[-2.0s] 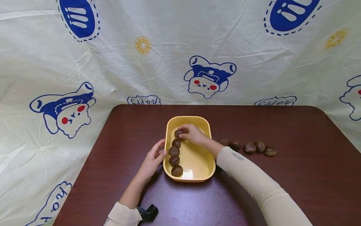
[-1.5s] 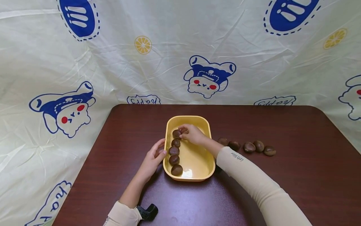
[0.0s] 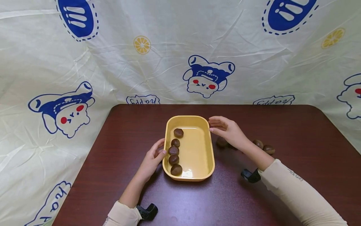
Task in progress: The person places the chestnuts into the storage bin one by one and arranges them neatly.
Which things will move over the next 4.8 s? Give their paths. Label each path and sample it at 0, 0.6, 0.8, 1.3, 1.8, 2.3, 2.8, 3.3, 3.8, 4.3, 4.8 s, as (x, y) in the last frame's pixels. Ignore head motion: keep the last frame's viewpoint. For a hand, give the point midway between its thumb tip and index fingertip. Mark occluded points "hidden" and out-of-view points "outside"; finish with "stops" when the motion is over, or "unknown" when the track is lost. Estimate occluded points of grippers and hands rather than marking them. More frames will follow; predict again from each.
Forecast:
brown chestnut: (269, 149) (269, 149) (269, 149) (269, 149) (268, 150) (269, 146) (248, 139) (213, 146) (193, 157) (189, 166) (189, 169)
right hand: (215, 124) (244, 129) (256, 132) (269, 142) (270, 147) (272, 143) (251, 137) (217, 146) (197, 157) (195, 167) (194, 169)

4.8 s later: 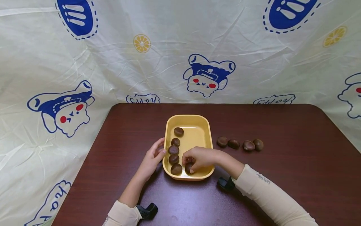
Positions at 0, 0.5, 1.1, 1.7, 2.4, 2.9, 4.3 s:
brown chestnut: (258, 144) (258, 144) (258, 144) (258, 144) (258, 144) (259, 143) (214, 137)
right hand: (194, 168) (190, 157) (213, 141) (255, 132) (260, 140) (261, 141) (217, 137)

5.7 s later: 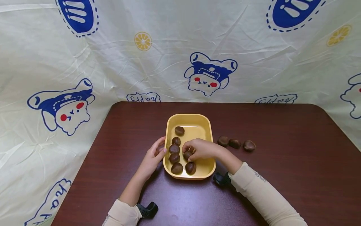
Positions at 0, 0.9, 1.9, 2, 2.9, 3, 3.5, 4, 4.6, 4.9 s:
brown chestnut: (249, 146) (249, 146) (249, 146) (249, 146) (248, 145) (249, 145) (244, 137) (224, 133) (193, 138) (188, 143)
right hand: (193, 156) (190, 146) (240, 131) (247, 132) (252, 142) (252, 141) (247, 134) (227, 132) (198, 137) (191, 143)

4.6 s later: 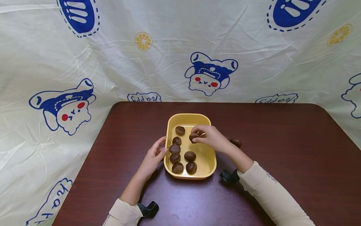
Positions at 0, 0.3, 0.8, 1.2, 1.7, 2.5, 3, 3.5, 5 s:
brown chestnut: (194, 137) (188, 143) (186, 146) stops
brown chestnut: (236, 143) (236, 143) (236, 143) (236, 143) (236, 143) (236, 143) (234, 143) (234, 143) (194, 131)
right hand: (198, 137) (192, 142) (191, 146) (190, 142) (195, 135) (228, 131) (239, 139) (239, 142) (199, 130)

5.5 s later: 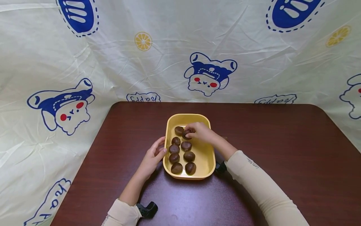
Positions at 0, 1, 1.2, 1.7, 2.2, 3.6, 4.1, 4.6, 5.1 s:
brown chestnut: (223, 141) (223, 141) (223, 141) (223, 141) (223, 141) (222, 135) (210, 126) (195, 125) (189, 128)
right hand: (191, 133) (192, 133) (192, 131) (201, 125) (222, 127) (225, 134) (214, 125) (199, 125) (194, 128)

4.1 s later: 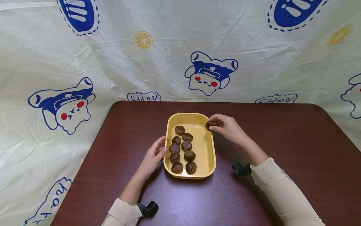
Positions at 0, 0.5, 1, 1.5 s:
brown chestnut: (210, 126) (195, 125) (190, 128) (188, 130)
right hand: (214, 125) (200, 124) (195, 127) (194, 128)

